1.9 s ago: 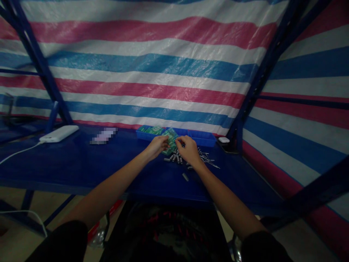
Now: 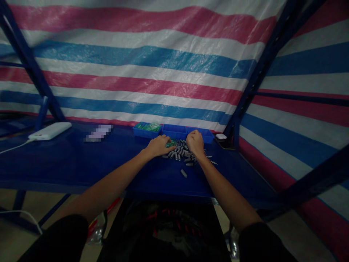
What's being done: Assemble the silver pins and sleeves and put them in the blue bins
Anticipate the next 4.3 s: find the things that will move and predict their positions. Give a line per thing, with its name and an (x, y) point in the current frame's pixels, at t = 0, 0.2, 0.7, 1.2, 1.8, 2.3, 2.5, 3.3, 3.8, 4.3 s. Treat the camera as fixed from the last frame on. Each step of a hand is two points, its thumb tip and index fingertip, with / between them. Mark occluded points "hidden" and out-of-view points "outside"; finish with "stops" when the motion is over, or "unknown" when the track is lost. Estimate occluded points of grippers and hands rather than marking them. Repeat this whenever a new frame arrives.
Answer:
green plastic packet: (171, 144) (170, 144) (172, 131) (177, 137) (173, 138) (165, 131) (164, 131) (155, 127) (158, 129) (154, 127)
left hand: (175, 149)/(170, 145) (170, 149)/(166, 147) (168, 132)/(169, 133) (174, 139)/(174, 143) (168, 138)/(173, 136) (159, 126)/(165, 134) (162, 130)/(163, 133) (150, 127)/(149, 127) (155, 129)/(158, 126) (164, 132)/(163, 131)
right hand: (189, 137)/(186, 141) (183, 141)/(180, 143) (180, 131)/(174, 144) (182, 138)/(180, 138) (177, 132)/(176, 140) (170, 132)/(166, 130) (175, 134)/(167, 130) (170, 135)/(169, 135) (170, 142)/(170, 137) (172, 139)/(171, 140)

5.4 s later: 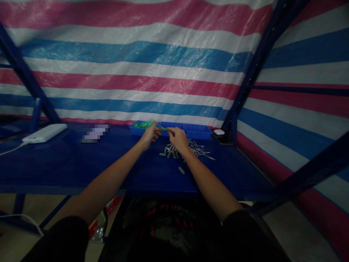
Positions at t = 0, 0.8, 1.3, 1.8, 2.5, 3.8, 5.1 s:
green plastic packet: (162, 129) (162, 131) (138, 115) (139, 125) stops
silver pin and sleeve: hidden hidden hidden hidden (165, 139) (165, 133) (196, 129)
left hand: (158, 124)/(163, 132) (161, 126)/(161, 131) (137, 113)/(136, 111) (138, 123)/(138, 122) (168, 142)/(166, 141) (163, 133)/(164, 132) (158, 148)/(159, 147)
right hand: (170, 132)/(166, 129) (170, 134)/(162, 129) (167, 134)/(165, 129) (166, 134)/(165, 132) (176, 131)/(176, 130) (166, 132)/(167, 137) (197, 127)/(197, 127)

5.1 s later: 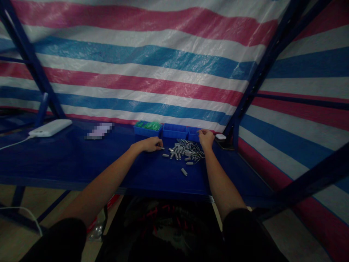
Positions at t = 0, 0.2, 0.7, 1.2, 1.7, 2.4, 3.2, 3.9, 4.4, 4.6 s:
silver pin and sleeve: (198, 132) (198, 132) (186, 129) hidden hidden hidden hidden hidden hidden hidden
silver pin and sleeve: (162, 148) (165, 149) (168, 148) (169, 142) (167, 133) (168, 133) hidden hidden hidden hidden
silver pin and sleeve: hidden hidden hidden hidden hidden hidden (165, 139) (166, 134) (182, 130) hidden
left hand: (161, 149)/(162, 148) (162, 147)/(164, 148) (166, 144)/(167, 149) (168, 138)/(166, 145) (166, 133)/(167, 133) (165, 130)/(166, 139) (165, 135)/(164, 143) (166, 135)/(165, 140) (169, 152)/(172, 149) (168, 147)/(169, 148)
right hand: (200, 131)/(200, 131) (199, 131)/(199, 131) (188, 130)/(186, 127) (176, 132)/(177, 128) (169, 133)/(168, 136) (170, 132)/(169, 134) (166, 142)/(165, 139) (168, 138)/(167, 132) (181, 129)/(181, 125) (179, 133)/(178, 130)

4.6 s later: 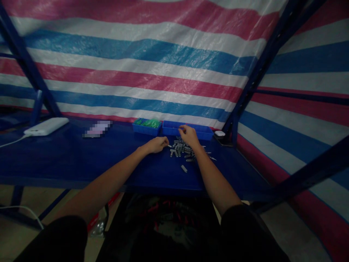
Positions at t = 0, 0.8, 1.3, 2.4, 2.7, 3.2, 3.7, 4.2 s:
silver pin and sleeve: (169, 146) (166, 132) (182, 124) hidden hidden hidden hidden hidden
silver pin and sleeve: hidden hidden (173, 150) (169, 129) (169, 129) (183, 129) hidden hidden
silver pin and sleeve: hidden hidden hidden hidden hidden (172, 146) (167, 135) (167, 133)
left hand: (167, 145)/(169, 146) (166, 132)/(167, 136) (173, 150)/(175, 149) (169, 132)/(168, 131) (166, 128)/(169, 133) (171, 147)/(172, 144) (166, 133)/(166, 132) (167, 133)/(169, 134)
right hand: (178, 130)/(178, 128) (167, 134)/(168, 134) (179, 124)/(180, 123) (170, 128)/(169, 131) (170, 129)/(168, 128) (182, 128)/(184, 128) (170, 138)/(167, 134) (169, 134)/(169, 133)

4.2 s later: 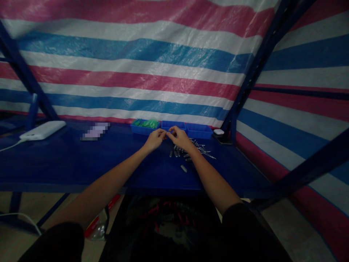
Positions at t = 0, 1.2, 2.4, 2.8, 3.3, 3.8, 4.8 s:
silver pin and sleeve: hidden (166, 135) (180, 125) hidden hidden hidden hidden
silver pin and sleeve: hidden hidden hidden hidden (172, 143) (169, 143) (169, 133)
left hand: (166, 133)/(167, 134) (165, 131)/(167, 139) (103, 135)/(101, 139) (148, 148)/(150, 148) (170, 151)/(173, 151) (166, 143)/(166, 146) (168, 128)/(166, 130)
right hand: (167, 134)/(168, 132) (166, 137)/(165, 136) (180, 127)/(181, 125) (176, 135)/(176, 136) (174, 137)/(172, 138) (170, 143)/(169, 139) (170, 136)/(168, 133)

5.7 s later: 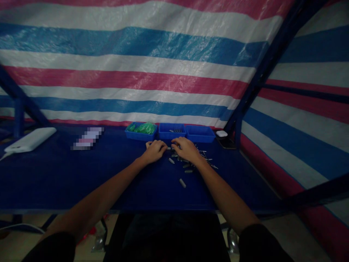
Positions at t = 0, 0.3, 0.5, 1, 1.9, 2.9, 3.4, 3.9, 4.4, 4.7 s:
silver pin and sleeve: hidden hidden hidden hidden (166, 147) (166, 144) (178, 131) hidden hidden hidden
silver pin and sleeve: hidden hidden hidden hidden hidden hidden (174, 155) (169, 144) (168, 142) (172, 126)
left hand: (167, 147)/(167, 150) (163, 142)/(163, 151) (167, 149)/(167, 141) (164, 144)/(165, 149) (167, 150)/(168, 150) (163, 143)/(165, 151) (174, 158)/(172, 155) (167, 141)/(168, 149) (167, 143)/(166, 149) (174, 153)/(174, 149)
right hand: (173, 146)/(171, 143) (166, 149)/(166, 147) (170, 142)/(172, 149) (167, 146)/(166, 147) (168, 146)/(167, 147) (167, 147)/(166, 144) (178, 136)/(178, 131) (171, 146)/(167, 142) (169, 142)/(169, 144) (175, 124)/(172, 127)

